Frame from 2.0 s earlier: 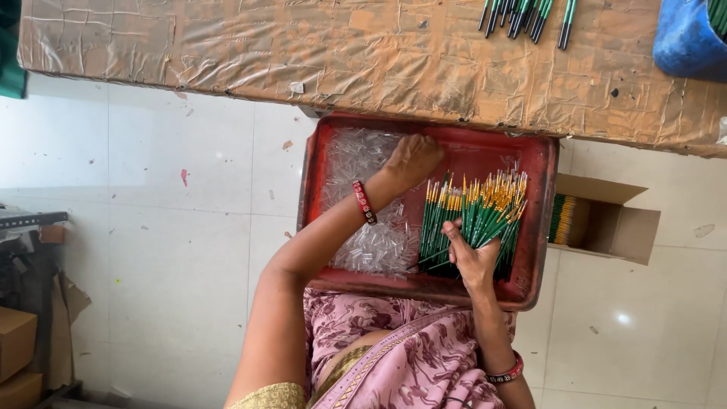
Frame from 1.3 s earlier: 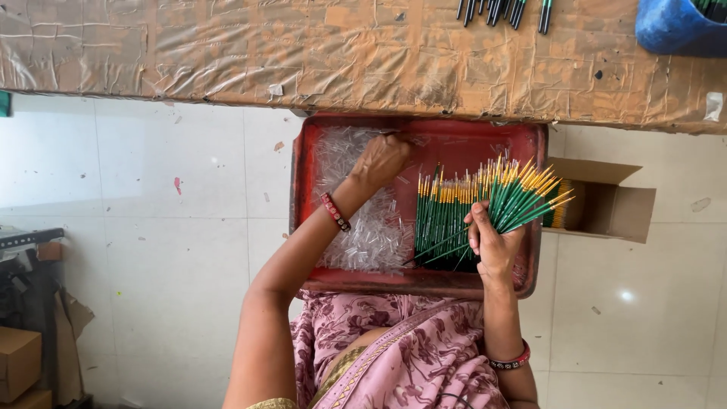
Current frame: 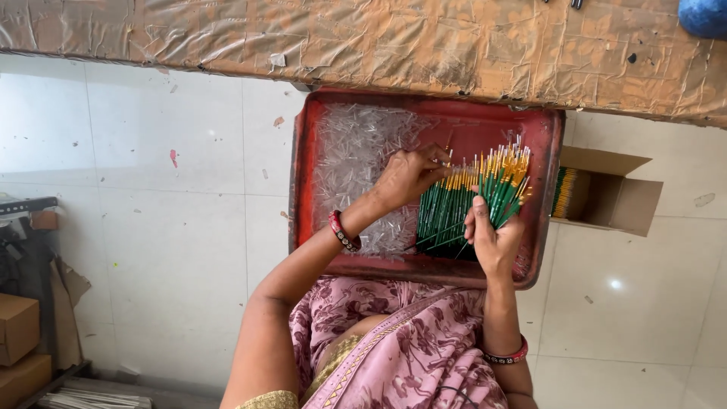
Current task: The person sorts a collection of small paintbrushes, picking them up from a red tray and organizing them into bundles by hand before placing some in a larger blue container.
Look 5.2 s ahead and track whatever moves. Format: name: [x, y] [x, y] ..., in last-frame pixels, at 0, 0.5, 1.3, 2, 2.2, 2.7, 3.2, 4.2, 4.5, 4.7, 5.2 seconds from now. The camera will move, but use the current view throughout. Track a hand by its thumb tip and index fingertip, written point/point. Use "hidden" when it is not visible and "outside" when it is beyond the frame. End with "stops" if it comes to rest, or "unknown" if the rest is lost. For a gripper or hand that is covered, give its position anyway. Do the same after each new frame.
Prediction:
bunch of green paintbrushes: [500, 199] [514, 215] [496, 199] [484, 199] [485, 197] [489, 194] [488, 202] [461, 199] stops
left hand: [448, 172]/[446, 158] [461, 155]/[477, 153] [443, 155]/[442, 144] [405, 126]/[406, 123] [405, 130]/[407, 126] [387, 128]/[390, 130] [400, 132]/[400, 134] [438, 197]/[447, 188] [446, 194]/[452, 175] [442, 193]/[449, 184] [448, 202]/[455, 185]
right hand: [474, 199]/[472, 188] [469, 214]/[470, 207] [475, 194]/[465, 187] [457, 197]/[440, 196] [458, 196]/[441, 196] [464, 195]/[446, 195] [464, 200]/[445, 199] [440, 205]/[449, 187] stops

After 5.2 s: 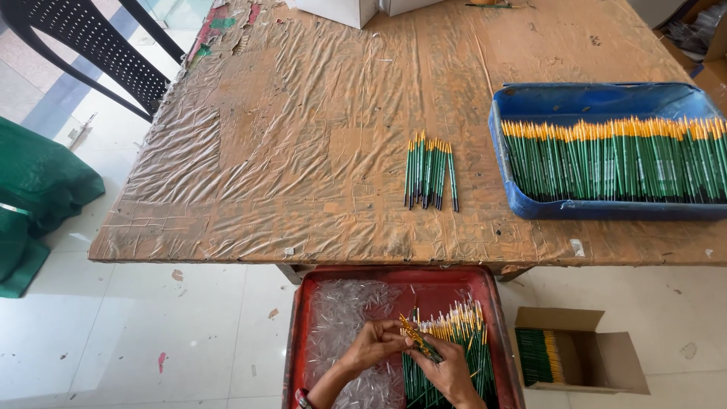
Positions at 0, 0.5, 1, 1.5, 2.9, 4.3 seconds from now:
bunch of green paintbrushes: [423, 342] [425, 342] [419, 344] [421, 341] [483, 331] [433, 334]
left hand: [408, 343]/[412, 331] [402, 346]/[412, 344] [407, 345]/[413, 341] [399, 341]/[407, 321] [413, 350]/[416, 346] [418, 363]/[415, 339]
right hand: [409, 354]/[414, 333] [410, 353]/[413, 342] [405, 354]/[408, 327] [402, 350]/[402, 331] [458, 330]/[446, 328] [432, 344]/[433, 336]

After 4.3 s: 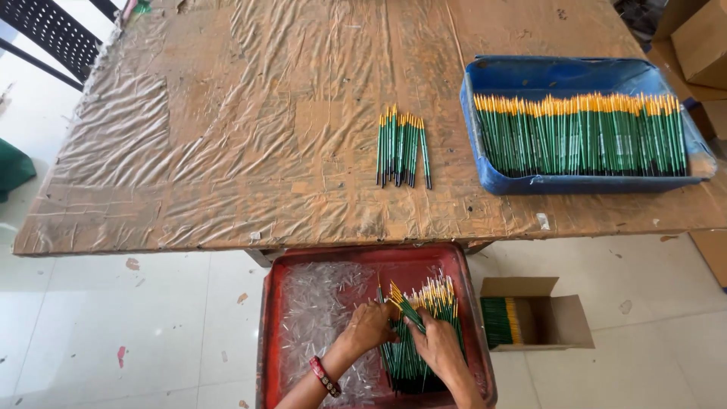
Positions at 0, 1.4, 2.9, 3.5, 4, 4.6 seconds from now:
bunch of green paintbrushes: [410, 311] [440, 317] [404, 320] [434, 329] [412, 331] [403, 338]
left hand: [396, 339]/[393, 316] [387, 284]/[399, 282] [385, 304]/[384, 294] [377, 287]/[388, 283] [383, 295]/[386, 294] [352, 282]/[353, 276]
right hand: [409, 321]/[410, 313] [409, 323]/[407, 323] [397, 322]/[400, 316] [406, 337]/[407, 331] [398, 330]/[399, 326] [390, 345]/[391, 347]

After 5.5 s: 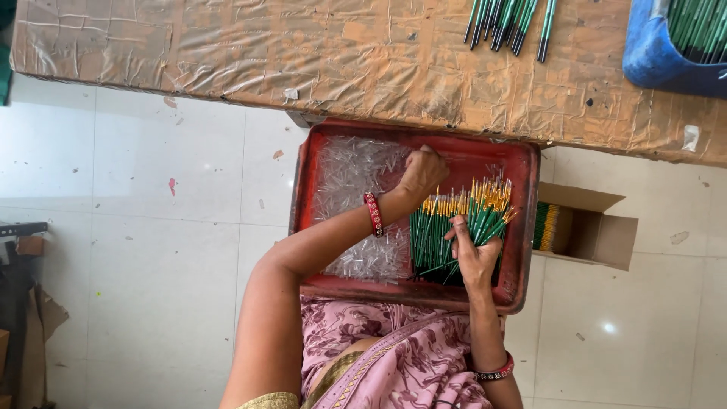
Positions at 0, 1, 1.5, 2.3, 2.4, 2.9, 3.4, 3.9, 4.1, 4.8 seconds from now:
bunch of green paintbrushes: [484, 225] [497, 227] [472, 231] [487, 236] [487, 235] [480, 213] [464, 216] [434, 219] [439, 218] [504, 226]
left hand: [423, 165]/[421, 169] [444, 172]/[458, 170] [444, 182]/[450, 176] [440, 179]/[453, 177] [442, 185]/[454, 183] [441, 197]/[441, 179] [422, 196]/[425, 188] [399, 255]/[402, 237] [398, 245]/[405, 234] [403, 185]/[395, 178]
right hand: [458, 219]/[453, 221] [459, 225]/[452, 223] [452, 221]/[449, 221] [448, 232]/[441, 227] [449, 231]/[441, 227] [467, 215]/[467, 206] [454, 217]/[437, 218] [426, 233]/[422, 224] [433, 231]/[430, 224] [488, 222]/[469, 214]

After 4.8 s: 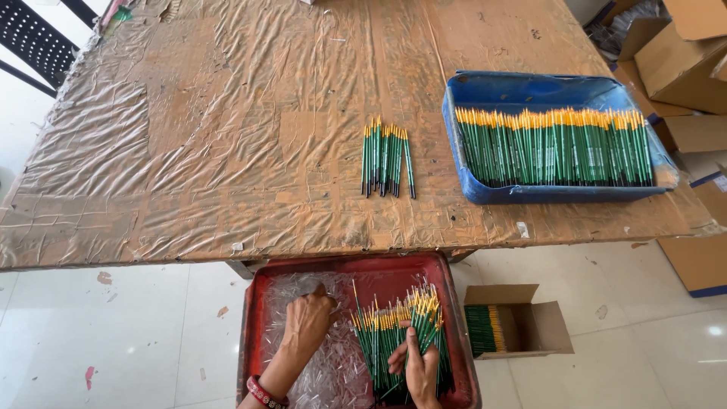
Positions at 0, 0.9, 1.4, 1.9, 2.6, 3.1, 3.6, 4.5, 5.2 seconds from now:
bunch of green paintbrushes: [425, 329] [404, 334] [424, 323] [436, 320] [429, 335] [436, 335] [421, 335] [428, 333] [427, 337]
left hand: [336, 316]/[328, 312] [372, 355]/[352, 329] [383, 358]/[363, 338] [369, 337]/[351, 322] [369, 282]/[366, 277] [377, 268]/[368, 259] [373, 270]/[365, 261] [357, 268]/[351, 269] [370, 283]/[371, 283]
right hand: [411, 329]/[397, 327] [403, 350]/[416, 337] [405, 330]/[412, 327] [412, 324]/[416, 326] [397, 334]/[403, 351] [402, 330]/[406, 348] [390, 337]/[394, 355] [397, 330]/[401, 344] [396, 330]/[400, 344]

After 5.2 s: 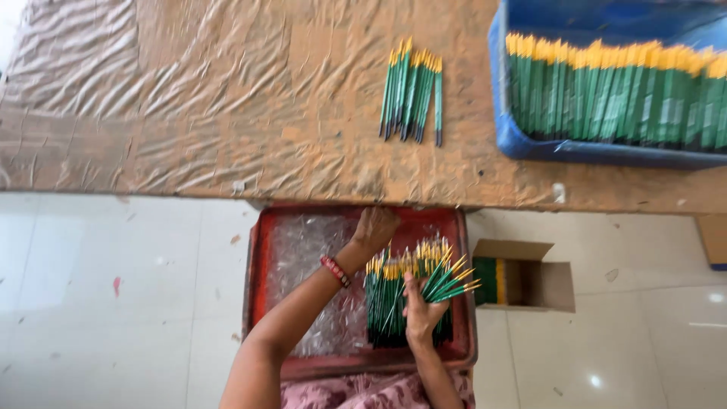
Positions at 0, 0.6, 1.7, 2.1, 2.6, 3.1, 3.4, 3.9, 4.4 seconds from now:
left hand: [387, 224]/[388, 224] [382, 236]/[377, 235] [402, 252]/[398, 247] [396, 247]/[393, 242] [393, 252]/[389, 248] [384, 212]/[378, 205] [383, 222]/[383, 216] [383, 224]/[382, 224] [373, 232]/[374, 230]

